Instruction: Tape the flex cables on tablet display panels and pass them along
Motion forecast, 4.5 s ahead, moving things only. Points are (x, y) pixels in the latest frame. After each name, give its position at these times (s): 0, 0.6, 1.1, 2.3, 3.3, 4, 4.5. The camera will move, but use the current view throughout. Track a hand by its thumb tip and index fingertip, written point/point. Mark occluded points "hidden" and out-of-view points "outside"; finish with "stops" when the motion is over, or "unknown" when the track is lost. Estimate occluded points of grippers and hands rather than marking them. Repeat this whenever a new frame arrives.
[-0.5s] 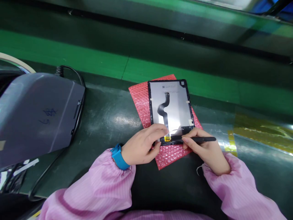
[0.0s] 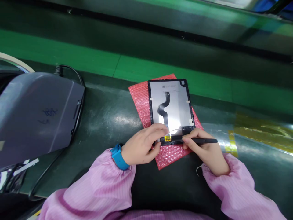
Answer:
black tweezers: (196, 141) (196, 141) (195, 141) (218, 115) (176, 101) stops
white tape strip: (175, 131) (175, 131) (175, 131) (187, 123) (162, 114) (164, 117) (164, 117)
left hand: (157, 142)/(173, 131) (159, 141)/(174, 131) (159, 141)/(174, 131) (156, 140)/(172, 124) (162, 134)/(167, 122) stops
right hand: (182, 139)/(186, 144) (181, 139)/(185, 144) (181, 139)/(185, 144) (190, 123)/(215, 125) (159, 111)/(176, 107) (160, 109)/(175, 106) (159, 110)/(173, 106)

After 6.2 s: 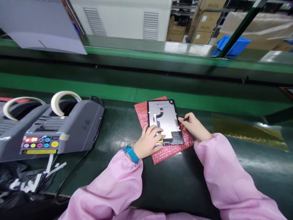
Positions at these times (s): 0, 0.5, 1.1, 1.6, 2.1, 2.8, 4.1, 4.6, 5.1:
tablet display panel: (164, 122) (175, 78) (177, 85) stops
pink bubble wrap sleeve: (162, 128) (170, 94) (172, 88) stops
black tweezers: (187, 119) (200, 84) (218, 112) (235, 139) (238, 150) (237, 147) hidden (219, 134) (221, 134)
white tape strip: hidden hidden hidden hidden hidden hidden (46, 170) (138, 130) (154, 113)
small yellow tape piece: hidden hidden hidden hidden (215, 144) (214, 143) hidden (198, 131) (200, 120)
left hand: (163, 146)/(164, 137) (161, 144)/(164, 130) (159, 140)/(162, 131) (201, 175)/(211, 165) (210, 169)/(214, 155) (211, 169)/(214, 155) (46, 175)/(66, 170) (134, 138)/(134, 139) (161, 134)/(158, 119)
right hand: (176, 118)/(185, 119) (188, 81)/(196, 84) (227, 111)/(212, 116) (228, 134)/(225, 138) (225, 143)/(229, 150) (224, 142)/(230, 149) unknown

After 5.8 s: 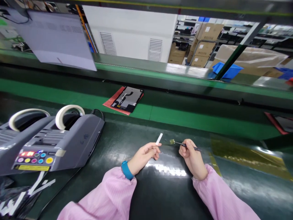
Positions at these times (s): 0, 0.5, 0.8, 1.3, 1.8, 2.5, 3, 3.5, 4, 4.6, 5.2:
black tweezers: (187, 146) (187, 146) (187, 147) (187, 147) (190, 147) (180, 157) (180, 157) (179, 158) (179, 157) (181, 158) (187, 148)
white tape strip: (159, 139) (160, 139) (160, 139) (162, 141) (163, 140) (168, 145) (164, 141) (167, 145) (166, 142) (165, 143) (163, 142)
small yellow tape piece: (172, 142) (170, 142) (170, 142) (170, 142) (172, 139) (175, 138) (174, 138) (173, 138) (173, 138) (175, 138) (182, 132)
left hand: (159, 150)/(161, 146) (160, 151)/(161, 147) (161, 154)/(161, 147) (163, 157)/(160, 149) (165, 159)/(162, 149) (166, 160)/(165, 154) (165, 162)/(163, 149) (165, 163)/(166, 151) (166, 162)/(166, 150) (168, 164)/(161, 151) (161, 158)/(158, 153)
right hand: (186, 140)/(185, 147) (185, 140)/(184, 146) (185, 141)/(184, 145) (185, 141)/(183, 145) (189, 141)/(184, 144) (168, 162)/(178, 164) (168, 163)/(179, 165) (167, 163)/(178, 164) (167, 164)/(178, 164) (168, 164)/(180, 165) (177, 148)/(184, 152)

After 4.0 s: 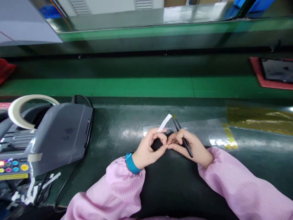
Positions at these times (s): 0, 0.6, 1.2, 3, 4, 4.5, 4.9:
tablet display panel: (277, 71) (277, 71) (277, 71) hidden (173, 131) (178, 125) (178, 125)
pink bubble wrap sleeve: (274, 74) (274, 74) (274, 74) hidden (174, 134) (179, 126) (179, 126)
black tweezers: (183, 137) (186, 139) (193, 127) hidden (182, 148) (225, 146) (212, 153)
white tape strip: (165, 123) (164, 124) (161, 123) (145, 112) (119, 112) (169, 131) (175, 140)
small yellow tape piece: (174, 116) (176, 116) (185, 107) hidden (183, 116) (191, 140) (185, 151)
left hand: (167, 146)/(166, 132) (170, 148)/(160, 134) (162, 140)/(157, 136) (149, 127)/(150, 121) (140, 132)/(126, 118) (156, 151)/(164, 139) (162, 159)/(181, 151)
right hand: (168, 147)/(183, 146) (170, 148)/(185, 147) (180, 129)/(189, 131) unknown

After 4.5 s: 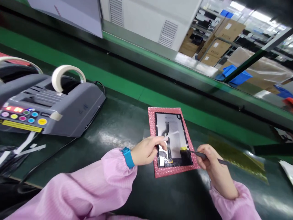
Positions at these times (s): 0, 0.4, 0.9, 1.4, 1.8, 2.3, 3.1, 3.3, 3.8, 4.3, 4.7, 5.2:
black tweezers: (208, 157) (196, 165) (205, 166) (185, 165) (182, 162) (186, 160) (185, 161) (185, 161) (186, 162) (196, 169) (188, 173) (186, 175)
white tape strip: (171, 135) (172, 146) (177, 148) (180, 154) (179, 149) (179, 148) (181, 160) (180, 158) (185, 173) (183, 165) (181, 162) (181, 160)
small yellow tape piece: (184, 149) (175, 160) (187, 146) hidden hidden hidden (176, 143) (175, 143) (177, 143) hidden hidden hidden
left hand: (154, 151)/(168, 139) (157, 159)/(175, 155) (168, 165)/(177, 152) (169, 167)/(178, 151) (168, 166)/(178, 147) (167, 165)/(176, 147) (170, 161)/(175, 158) (169, 161)/(174, 157) (170, 163)/(176, 165) (167, 163)/(172, 164) stops
right hand: (205, 148)/(197, 155) (193, 161)/(196, 169) (205, 170)/(196, 166) (178, 169)/(175, 171) (179, 165)/(180, 174) (175, 165)/(177, 169) (177, 163)/(181, 172) (177, 163)/(180, 171) (178, 163)/(180, 172) (180, 168)/(184, 176) (177, 172)/(180, 181) (177, 174)/(176, 184)

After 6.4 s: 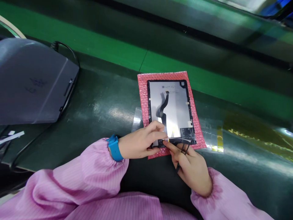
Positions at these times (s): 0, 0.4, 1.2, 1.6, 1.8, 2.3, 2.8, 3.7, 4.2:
black tweezers: (182, 157) (209, 139) (195, 154) (194, 154) (193, 154) (193, 154) (193, 154) (227, 120) (173, 102)
white tape strip: (178, 139) (170, 132) (167, 129) (172, 130) (172, 130) (175, 131) (178, 137) (189, 129) (163, 112)
small yellow tape piece: hidden (184, 125) (166, 140) stops
left hand: (158, 147)/(171, 139) (157, 145)/(168, 136) (156, 139)/(160, 144) (156, 140)/(164, 143) (156, 140)/(164, 143) (156, 141)/(166, 142) (157, 142)/(170, 139) (158, 142)/(170, 132) (162, 145)/(164, 131)
right hand: (178, 154)/(174, 164) (233, 138)/(201, 128) (184, 149)/(188, 154) (183, 150)/(187, 153) (182, 150)/(186, 153) (182, 151)/(185, 152) (181, 152)/(185, 153) (185, 124)/(210, 123) (158, 116)/(173, 106)

